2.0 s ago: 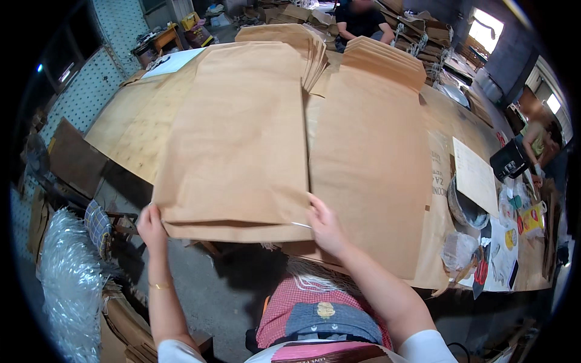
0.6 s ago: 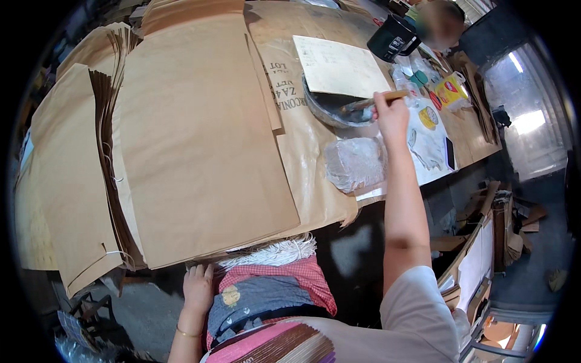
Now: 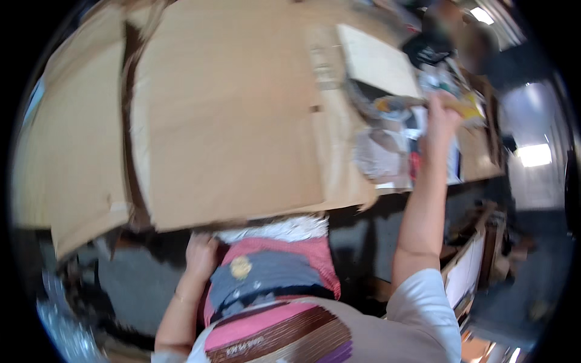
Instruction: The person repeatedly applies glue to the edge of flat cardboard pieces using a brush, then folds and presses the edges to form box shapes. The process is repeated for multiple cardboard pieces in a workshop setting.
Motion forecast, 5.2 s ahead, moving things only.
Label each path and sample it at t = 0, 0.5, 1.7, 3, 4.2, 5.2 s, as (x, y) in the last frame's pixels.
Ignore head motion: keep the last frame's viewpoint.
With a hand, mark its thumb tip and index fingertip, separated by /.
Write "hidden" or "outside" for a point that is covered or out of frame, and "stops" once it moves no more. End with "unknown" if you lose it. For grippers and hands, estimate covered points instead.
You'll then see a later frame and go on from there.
wooden-handled glue brush: (418, 103) (200, 216) (402, 165) (390, 172) stops
flat brown paper bag: (231, 113) (231, 113) (231, 113) (236, 115) (229, 124) (203, 93)
white string: hidden hidden hidden (245, 195) (314, 187) (320, 205)
left hand: (218, 246)/(216, 245) (190, 249)/(186, 243) (186, 243)/(184, 245) (173, 210)/(175, 204) (196, 219)/(160, 186) (170, 223)/(168, 229)
right hand: (431, 93)/(430, 93) (208, 217)/(204, 208) (398, 164)/(401, 152) (304, 198)/(321, 193) (305, 185)/(327, 161) (325, 179)/(325, 168)

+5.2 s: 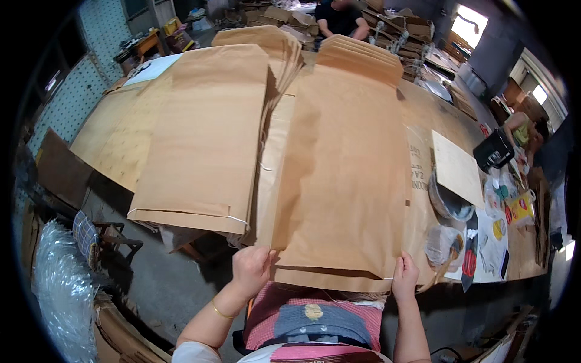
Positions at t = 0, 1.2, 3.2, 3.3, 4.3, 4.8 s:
flat brown paper bag: (343, 168) (214, 148) stops
white string: hidden hidden (315, 295) (320, 303) (342, 256) (340, 255)
left hand: (272, 252)/(267, 256) (290, 296)/(293, 291) (291, 294)/(289, 295) (298, 301)/(297, 301) (275, 244)/(274, 242) (275, 245)/(274, 242)
right hand: (399, 258)/(400, 250) (451, 271)/(451, 255) (440, 270)/(442, 254) (421, 276)/(425, 258) (390, 266)/(393, 263) (392, 264)/(392, 263)

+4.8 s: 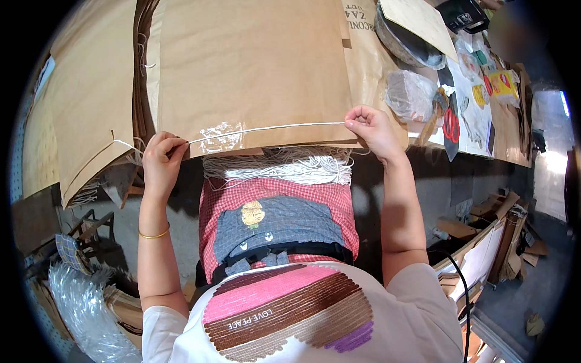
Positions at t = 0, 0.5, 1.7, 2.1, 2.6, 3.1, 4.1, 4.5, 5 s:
wooden-handled glue brush: (434, 116) (434, 116) (434, 116) (434, 116) (434, 116) (434, 116) (424, 135) (431, 141) (447, 51)
flat brown paper bag: (252, 68) (252, 65) (255, 61) (250, 48) (110, 80) (98, 88) (94, 55) stops
white string: (266, 128) (265, 132) (349, 131) (385, 149) (220, 127) (164, 151) hidden hidden hidden
left hand: (184, 146)/(181, 143) (183, 145)/(183, 139) (216, 156)/(177, 123) (184, 149)/(181, 141) (78, 199)/(84, 202) (69, 178)/(65, 176) (201, 166)/(178, 115) (201, 166)/(180, 113) (236, 184)/(235, 178)
right hand: (345, 126)/(345, 126) (337, 132)/(349, 123) (331, 124)/(357, 102) (383, 134)/(377, 109) (214, 98)/(212, 87) (248, 163)/(239, 156) (412, 137)/(418, 135) (422, 149)/(425, 145) (437, 47)/(438, 56)

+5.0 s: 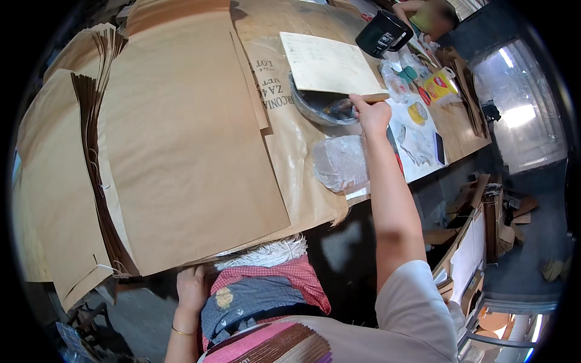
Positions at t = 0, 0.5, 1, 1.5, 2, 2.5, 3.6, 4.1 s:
wooden-handled glue brush: (361, 101) (364, 96) (185, 263) (150, 275) (256, 222) (357, 176) (353, 179) (353, 179)
white string: hidden hidden hidden hidden hidden (175, 290) (213, 229) (215, 232)
left hand: (207, 278)/(205, 272) (202, 287)/(201, 286) (178, 299)/(175, 297) (172, 283)/(170, 282) (166, 284)/(165, 286) (170, 295)/(167, 298) (147, 257)/(146, 254) (151, 255)/(148, 253)
right hand: (354, 95)/(357, 103) (356, 87)/(364, 98) (221, 248)/(215, 235) (174, 261)/(172, 254) (265, 209)/(272, 212) (365, 177)/(358, 163) (284, 210)/(282, 206) (282, 213)/(287, 206)

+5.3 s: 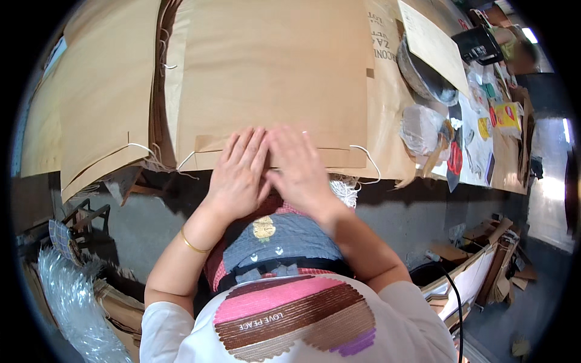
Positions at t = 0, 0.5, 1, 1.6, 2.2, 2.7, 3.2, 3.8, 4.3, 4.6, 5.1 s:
wooden-handled glue brush: (438, 150) (438, 150) (438, 150) (438, 150) (442, 152) (302, 143) (335, 142) (458, 137) (439, 148) stops
flat brown paper bag: (272, 82) (273, 60) (229, 34) (98, 79) (117, 78) stops
white string: (365, 152) hidden hidden (177, 149) hidden hidden hidden hidden hidden hidden hidden
white string: hidden hidden hidden hidden hidden hidden hidden hidden (262, 220) (289, 146) (290, 149)
left hand: (259, 171)/(248, 131) (205, 156)/(183, 127) (145, 182)/(146, 183) (59, 174)/(56, 173) (251, 199)/(253, 193) (218, 215)/(214, 213) (216, 191)/(213, 186) (211, 188)/(208, 190) (196, 219)/(196, 214) (199, 154)/(198, 152) (200, 152)/(202, 145)
right hand: (285, 164)/(294, 129) (364, 146)/(371, 129) (337, 134)/(335, 123) (212, 171)/(204, 150) (443, 159)/(448, 149) (291, 139)/(289, 135) (325, 135)/(329, 146) (452, 139)/(451, 129) (325, 223)/(315, 218) (363, 152)/(361, 149) (353, 157)/(366, 155)

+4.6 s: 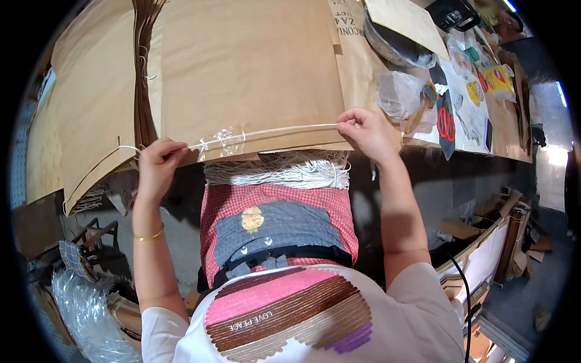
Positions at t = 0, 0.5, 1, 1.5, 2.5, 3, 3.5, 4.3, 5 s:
wooden-handled glue brush: (420, 111) (420, 111) (420, 111) (420, 111) (420, 111) (420, 111) (420, 111) (424, 107) (427, 52)
flat brown paper bag: (252, 73) (253, 74) (246, 75) (247, 78) (241, 36) (239, 43) (80, 100) (92, 83) (92, 83)
left hand: (182, 152)/(181, 149) (183, 150)/(184, 143) (194, 163)/(199, 149) (190, 146)/(185, 144) (215, 161)/(182, 133) (199, 164)/(201, 164) (71, 210)/(75, 210) (221, 174)/(218, 145) (248, 193)/(249, 180)
right hand: (340, 127)/(339, 126) (331, 134)/(344, 130) (334, 131)/(343, 127) (319, 123)/(322, 116) (334, 120)/(345, 104) (364, 137)/(361, 128) (166, 119)/(163, 110) (424, 112)/(421, 96) (421, 45)/(422, 54)

